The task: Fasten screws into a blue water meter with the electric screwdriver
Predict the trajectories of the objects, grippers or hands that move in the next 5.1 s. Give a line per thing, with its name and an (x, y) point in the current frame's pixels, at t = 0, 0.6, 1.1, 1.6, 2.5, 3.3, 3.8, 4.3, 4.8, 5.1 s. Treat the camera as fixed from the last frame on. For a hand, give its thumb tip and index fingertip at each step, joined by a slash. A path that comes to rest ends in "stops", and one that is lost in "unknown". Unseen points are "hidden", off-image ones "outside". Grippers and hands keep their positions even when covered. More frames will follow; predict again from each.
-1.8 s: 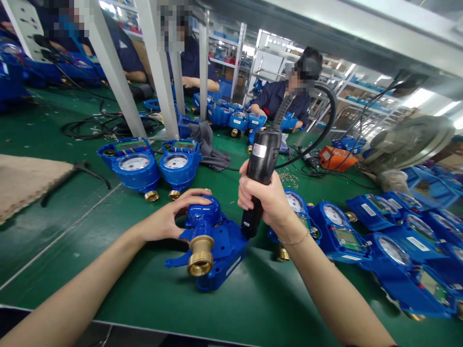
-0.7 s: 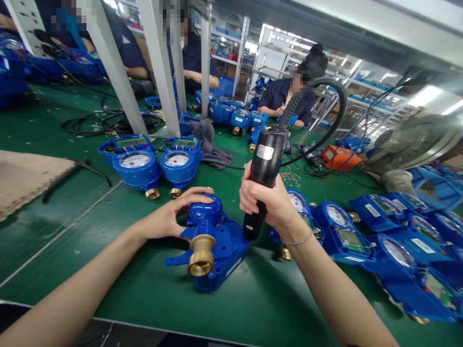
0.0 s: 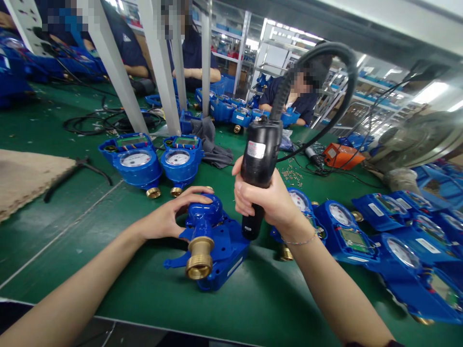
black corded electric screwdriver: (257, 178) (267, 181) (272, 179) (265, 181) (261, 180) (266, 178) (269, 173) (307, 166) (295, 159) (339, 83)
blue water meter with brass fittings: (210, 243) (211, 243) (210, 243) (210, 244) (210, 244) (213, 244) (216, 243) (213, 258) (217, 255) (220, 239)
left hand: (196, 236)/(210, 203) (197, 235)/(211, 202) (196, 236)/(210, 203) (196, 237)/(211, 203) (196, 238)/(210, 203) (198, 237)/(213, 202) (196, 250)/(210, 202) (188, 257)/(207, 219) (213, 245)/(218, 232) (228, 218)/(218, 211)
right hand: (238, 191)/(240, 172) (243, 190)/(250, 177) (245, 191)/(251, 173) (246, 190)/(249, 174) (241, 191)/(241, 171) (243, 184)/(253, 175) (249, 178)/(257, 165) (279, 167)/(287, 148) (267, 165)/(277, 144) (286, 113)/(296, 84)

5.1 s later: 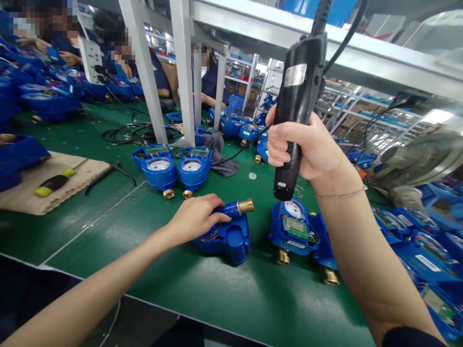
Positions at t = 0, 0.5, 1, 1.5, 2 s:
black corded electric screwdriver: (295, 123) (276, 130) (253, 159) (251, 181) (245, 186)
right hand: (267, 138)/(273, 122) (242, 139)/(253, 129) (231, 176)/(232, 159) (233, 193)/(236, 176) (229, 204)/(232, 189)

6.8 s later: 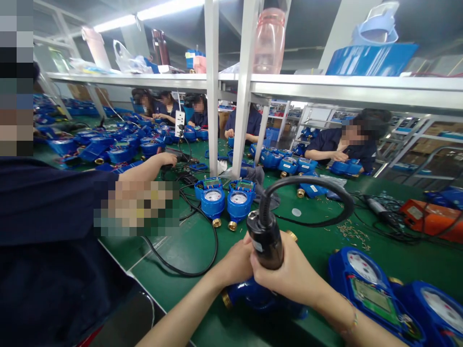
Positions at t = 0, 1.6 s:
black corded electric screwdriver: (269, 254) (273, 266)
right hand: (253, 266)/(247, 251) (254, 274)/(254, 262)

